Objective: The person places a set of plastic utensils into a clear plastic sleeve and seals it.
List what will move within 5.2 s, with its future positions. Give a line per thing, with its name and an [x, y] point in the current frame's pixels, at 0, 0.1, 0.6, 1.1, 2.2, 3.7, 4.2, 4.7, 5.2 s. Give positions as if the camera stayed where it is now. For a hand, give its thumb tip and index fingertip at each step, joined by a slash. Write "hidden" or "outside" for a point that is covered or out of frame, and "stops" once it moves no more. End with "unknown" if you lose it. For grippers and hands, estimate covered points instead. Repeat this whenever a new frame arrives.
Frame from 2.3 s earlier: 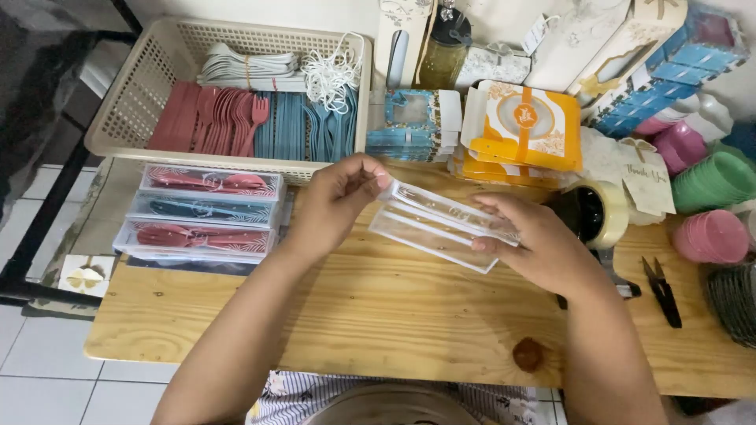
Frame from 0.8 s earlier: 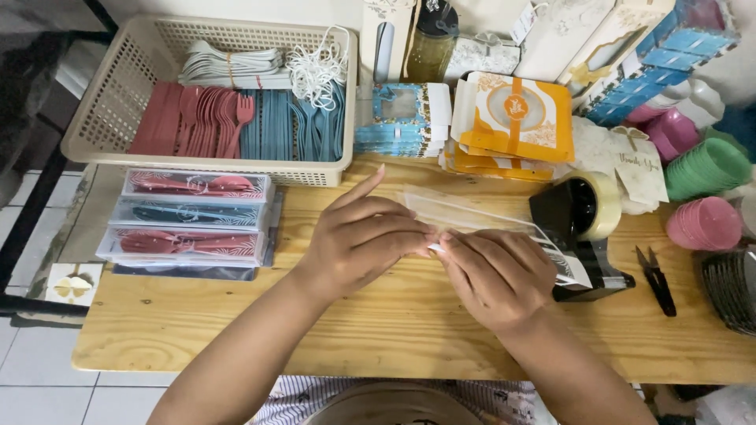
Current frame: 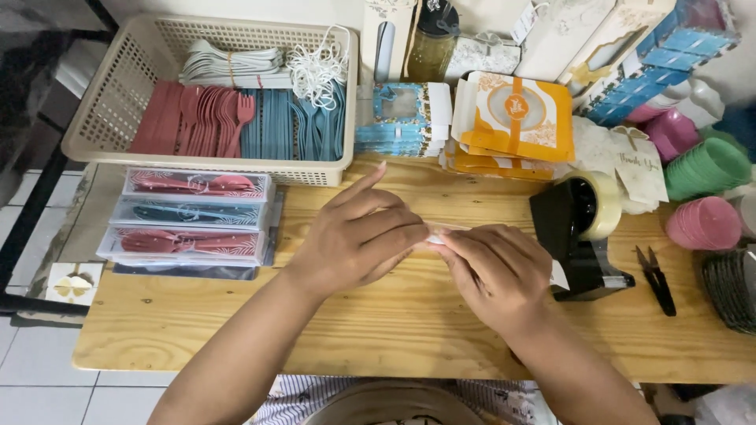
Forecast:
clear plastic folding sleeve with white edges: [467, 244] [463, 244] [457, 242] [440, 244] [422, 229] [420, 232] [404, 218] [405, 222] [409, 222]
left hand: [426, 239]/[428, 233] [426, 238]/[426, 234] [424, 235]/[420, 233] [410, 224]/[402, 225] [400, 218]/[395, 217] [410, 213]/[413, 219] [399, 199]/[398, 205] [400, 199]/[401, 206] [411, 206]/[407, 215]
right hand: [440, 239]/[441, 234] [440, 240]/[438, 235] [433, 237]/[434, 236] [434, 236]/[433, 239] [442, 219]/[443, 226] [442, 225]/[438, 230] [447, 228]/[445, 216] [456, 216]/[454, 216] [446, 227]/[438, 220]

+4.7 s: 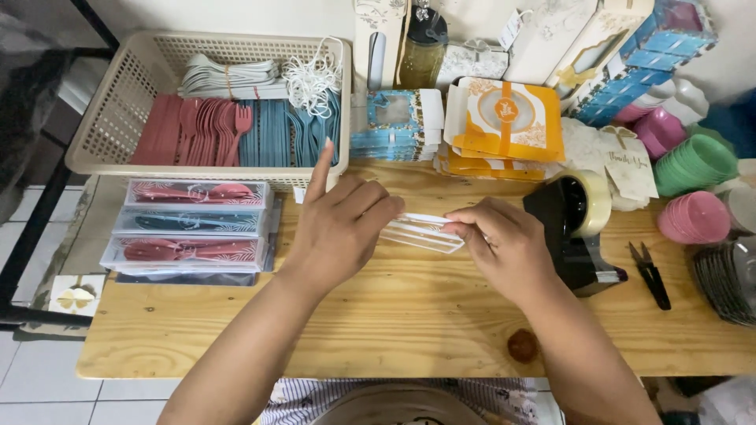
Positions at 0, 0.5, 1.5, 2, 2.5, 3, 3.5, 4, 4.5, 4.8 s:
clear plastic folding sleeve with white edges: [399, 224] [403, 224] [383, 220] [391, 219] [387, 228] [393, 250] [384, 275] [384, 285] [376, 294] [380, 296]
left hand: [393, 202]/[395, 208] [404, 208]/[401, 217] [418, 225]/[411, 232] [394, 206]/[396, 210] [396, 213]/[398, 220] [416, 230]/[405, 236] [402, 255]/[388, 254] [398, 263]/[390, 259] stops
right hand: [448, 217]/[447, 216] [439, 228]/[430, 221] [432, 237]/[426, 237] [436, 227]/[439, 216] [441, 228]/[443, 229] [443, 227]/[444, 236] [443, 228]/[439, 229] [430, 247]/[434, 246] [429, 245]/[432, 248] [437, 241]/[448, 248]

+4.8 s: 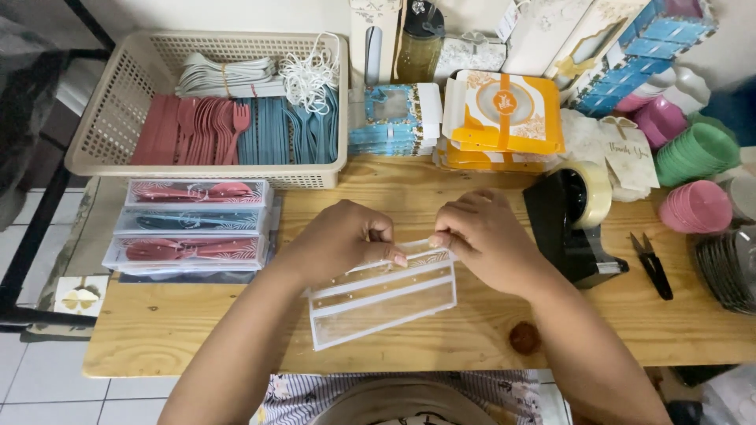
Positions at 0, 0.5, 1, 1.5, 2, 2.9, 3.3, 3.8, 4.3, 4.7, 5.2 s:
clear plastic folding sleeve with white edges: [382, 290] [389, 273] [393, 274] [392, 270] [384, 260] [381, 242] [414, 237] [413, 221] [407, 215] [427, 217] [420, 239]
left hand: [401, 258]/[386, 258] [407, 253]/[390, 249] [411, 250]/[391, 247] [407, 235]/[392, 232] [416, 228]/[410, 229] [416, 216]/[399, 216] [387, 215]/[363, 214] [345, 175]/[360, 191] [372, 184]/[362, 148] [373, 216]/[371, 152] [382, 218]/[380, 195]
right hand: [437, 234]/[448, 242] [472, 182]/[458, 205] [428, 236]/[437, 233] [431, 229]/[435, 232] [423, 233]/[431, 231] [424, 220]/[436, 230] [467, 198]/[472, 212] [480, 190]/[484, 208] [451, 215]/[439, 185] [471, 196]/[468, 204] [437, 240]/[443, 213]

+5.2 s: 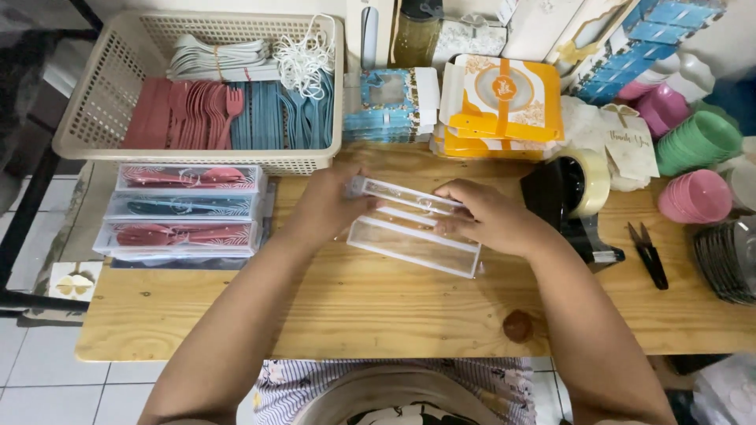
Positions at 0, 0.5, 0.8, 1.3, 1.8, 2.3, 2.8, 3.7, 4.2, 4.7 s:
clear plastic folding sleeve with white edges: [416, 224] [413, 236] [414, 222] [421, 209] [425, 209] [413, 203] [404, 199] [408, 229] [435, 222] [420, 221]
left hand: [378, 202]/[375, 179] [369, 222]/[390, 215] [383, 211]/[389, 205] [411, 206]/[406, 198] [414, 202]/[415, 200] [406, 189]/[402, 192] [391, 184]/[389, 188] [423, 218]/[409, 218] [407, 213]/[384, 223] [385, 222]/[365, 211]
right hand: [433, 225]/[439, 198] [446, 235]/[443, 221] [422, 239]/[434, 217] [443, 218]/[443, 201] [453, 220]/[456, 207] [457, 217]/[468, 203] [472, 209]/[482, 199] [461, 215]/[465, 208] [491, 187]/[512, 168] [485, 209]/[477, 201]

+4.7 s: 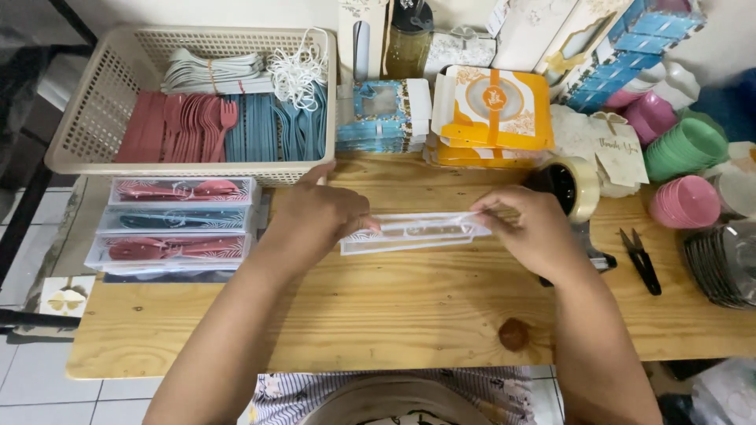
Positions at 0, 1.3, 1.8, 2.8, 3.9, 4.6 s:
clear plastic folding sleeve with white edges: [413, 231] [400, 231] [388, 189] [413, 256] [402, 233] [391, 212]
left hand: [379, 232]/[359, 222] [346, 173]/[356, 192] [397, 188]/[403, 191] [406, 237]/[417, 229] [389, 251]/[391, 218] [367, 228]/[368, 203]
right hand: [478, 218]/[470, 211] [460, 229]/[450, 230] [432, 225]/[446, 254] [437, 232]/[444, 173] [446, 226]/[418, 214] [431, 243]/[433, 198]

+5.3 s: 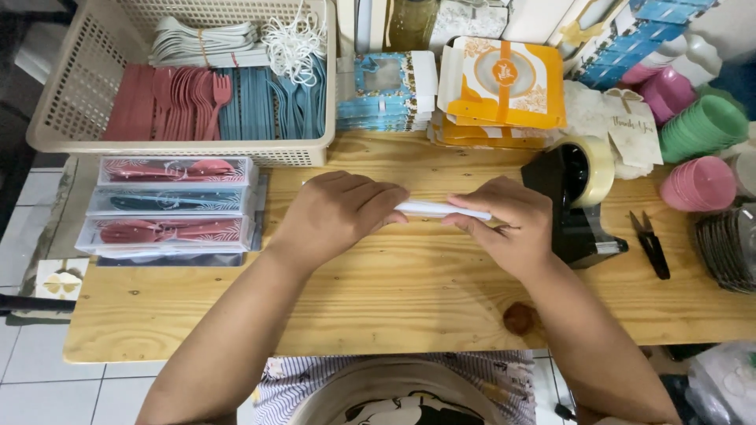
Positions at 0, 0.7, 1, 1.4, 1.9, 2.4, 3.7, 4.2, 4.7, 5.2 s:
clear plastic folding sleeve with white edges: [408, 208] [432, 192] [441, 200] [438, 184] [443, 194] [463, 202] [421, 177] [423, 169] [443, 176] [413, 229]
left hand: [410, 214]/[398, 195] [405, 197]/[403, 191] [409, 200]/[410, 207] [407, 191]/[411, 192] [411, 197]/[422, 202] [438, 263]/[443, 190] [408, 197]/[414, 188] [400, 194]/[406, 185] [397, 178]/[338, 191] [383, 252]/[390, 250]
right hand: [447, 213]/[447, 197] [445, 211]/[486, 142] [446, 221]/[484, 150] [450, 212]/[474, 157] [443, 232]/[476, 153] [467, 189]/[468, 153] [438, 201]/[453, 157] [469, 173]/[459, 171] [473, 183]/[469, 186] [436, 253]/[433, 260]

